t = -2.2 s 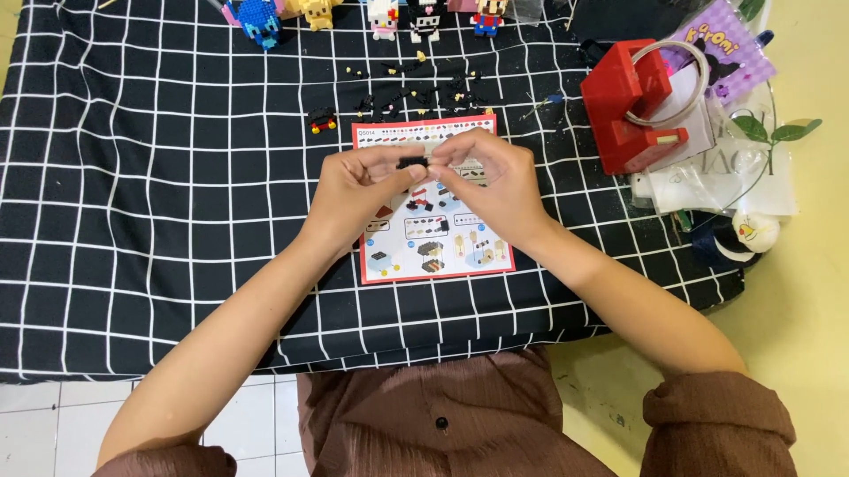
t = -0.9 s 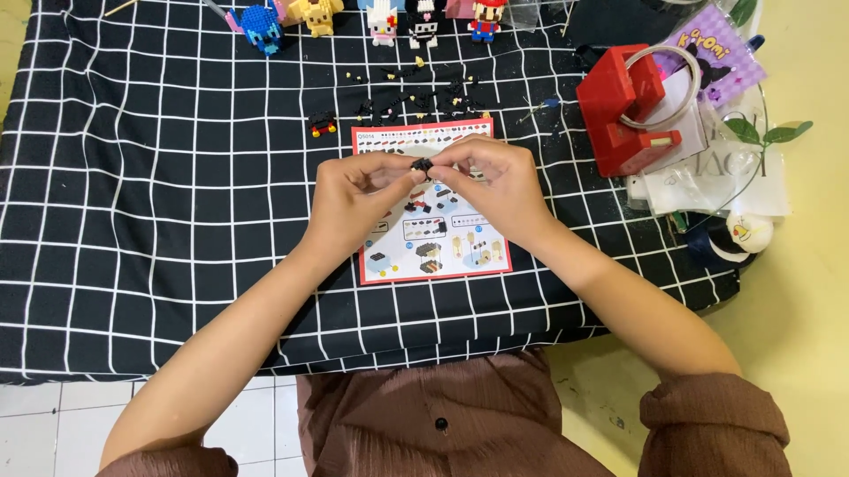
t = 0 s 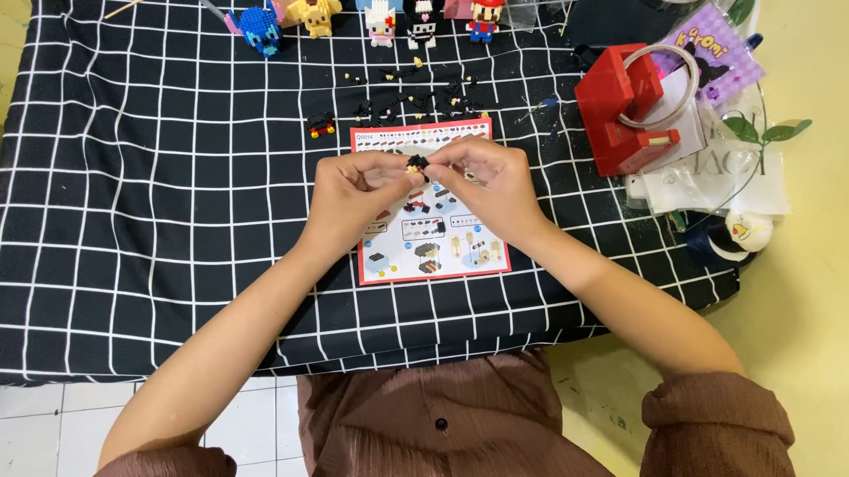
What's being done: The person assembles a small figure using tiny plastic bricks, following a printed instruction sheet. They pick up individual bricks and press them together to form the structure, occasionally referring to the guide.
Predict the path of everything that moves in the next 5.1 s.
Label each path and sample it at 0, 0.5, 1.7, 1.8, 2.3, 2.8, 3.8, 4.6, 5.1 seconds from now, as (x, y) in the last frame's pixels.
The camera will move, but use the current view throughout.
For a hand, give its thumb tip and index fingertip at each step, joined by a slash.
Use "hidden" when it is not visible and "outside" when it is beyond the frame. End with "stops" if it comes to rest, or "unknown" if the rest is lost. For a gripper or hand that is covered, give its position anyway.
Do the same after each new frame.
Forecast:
black, yellow and red brick figure head: (417, 164) (417, 169) (415, 165) (416, 164) (414, 167) (414, 167) (368, 166) (392, 189) (387, 200)
red-bordered instruction sheet: (427, 200) (427, 200) (427, 200) (427, 200) (427, 200) (427, 200) (427, 200) (413, 152) (416, 161)
small black brick: (440, 228) (440, 228) (440, 228) (440, 228) (440, 228) (440, 228) hidden hidden (445, 171)
left hand: (419, 182)/(419, 160) (423, 189)/(420, 166) (413, 183)/(412, 163) (420, 190)/(415, 164) (418, 186)/(420, 148) (422, 184)/(427, 153) (381, 177)/(374, 150) (397, 190)/(402, 175) (389, 208)/(393, 164)
right hand: (428, 168)/(422, 159) (428, 172)/(424, 164) (426, 171)/(422, 159) (425, 169)/(423, 158) (423, 175)/(419, 155) (424, 177)/(418, 155) (455, 243)/(436, 226) (443, 198)/(424, 178) (449, 185)/(439, 160)

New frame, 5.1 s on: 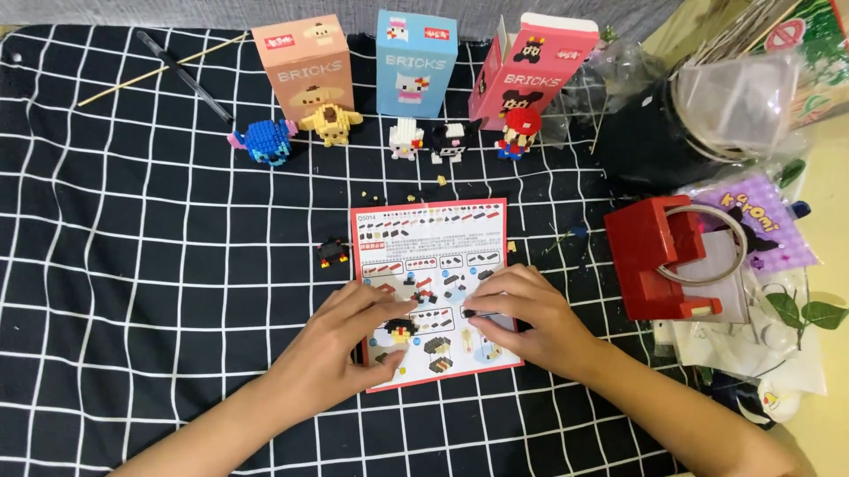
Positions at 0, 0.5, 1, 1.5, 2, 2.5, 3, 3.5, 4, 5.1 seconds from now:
left hand: (405, 357)/(413, 307) (410, 354)/(415, 313) (407, 348)/(413, 313) (406, 348)/(414, 315) (409, 354)/(418, 318) (424, 405)/(423, 372) (397, 393)/(427, 380) (418, 421)/(431, 385) stops
right hand: (471, 327)/(464, 306) (474, 324)/(468, 307) (471, 321)/(466, 306) (469, 324)/(464, 311) (467, 324)/(463, 311) (469, 359)/(457, 350) (467, 387)/(454, 363) (456, 402)/(443, 368) (455, 400)/(442, 370) (457, 409)/(446, 374)

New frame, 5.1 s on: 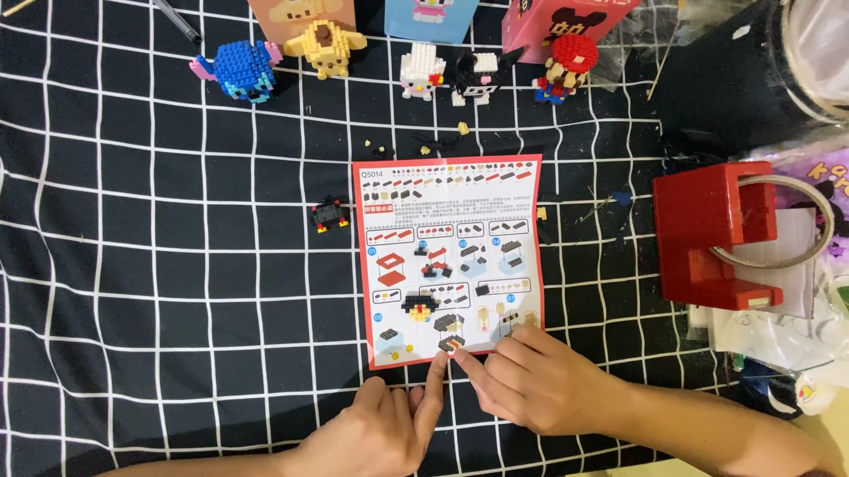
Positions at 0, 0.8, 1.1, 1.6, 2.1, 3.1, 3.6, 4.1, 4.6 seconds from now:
black, yellow and red brick figure head: (421, 307) (419, 307) (420, 307) (406, 302) (403, 301) (407, 305) (403, 303) (403, 301) (395, 299)
left hand: (427, 397)/(438, 362) (410, 382)/(445, 357) (424, 368)/(387, 375) (409, 320)/(414, 280) (405, 324)/(402, 274) (402, 320)/(401, 261) (396, 312)/(397, 255) (395, 311)/(396, 253) (397, 317)/(390, 252)
right hand: (467, 388)/(458, 354) (434, 308)/(420, 288) (416, 307)/(416, 308) (418, 303)/(403, 300) (419, 310)/(403, 301) (419, 307)/(404, 296) (414, 300)/(401, 299) (416, 299)/(402, 295) (410, 303)/(399, 300)

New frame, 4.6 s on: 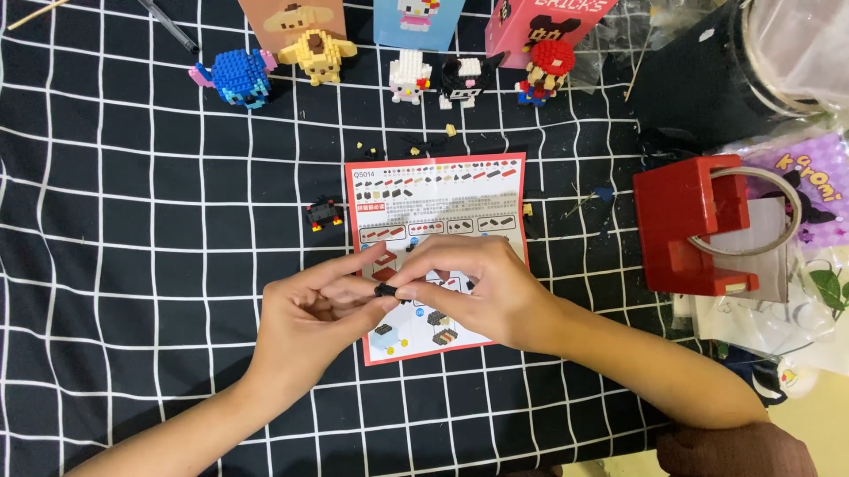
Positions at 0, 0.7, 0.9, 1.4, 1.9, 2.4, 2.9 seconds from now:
small black brick: hidden hidden hidden (415, 278) (435, 290) hidden hidden
right hand: (403, 292)/(393, 289) (402, 298)/(386, 290) (401, 301)/(385, 290) (428, 287)/(413, 275) (438, 287)/(438, 290) (413, 288)/(391, 279) (409, 287)/(385, 278)

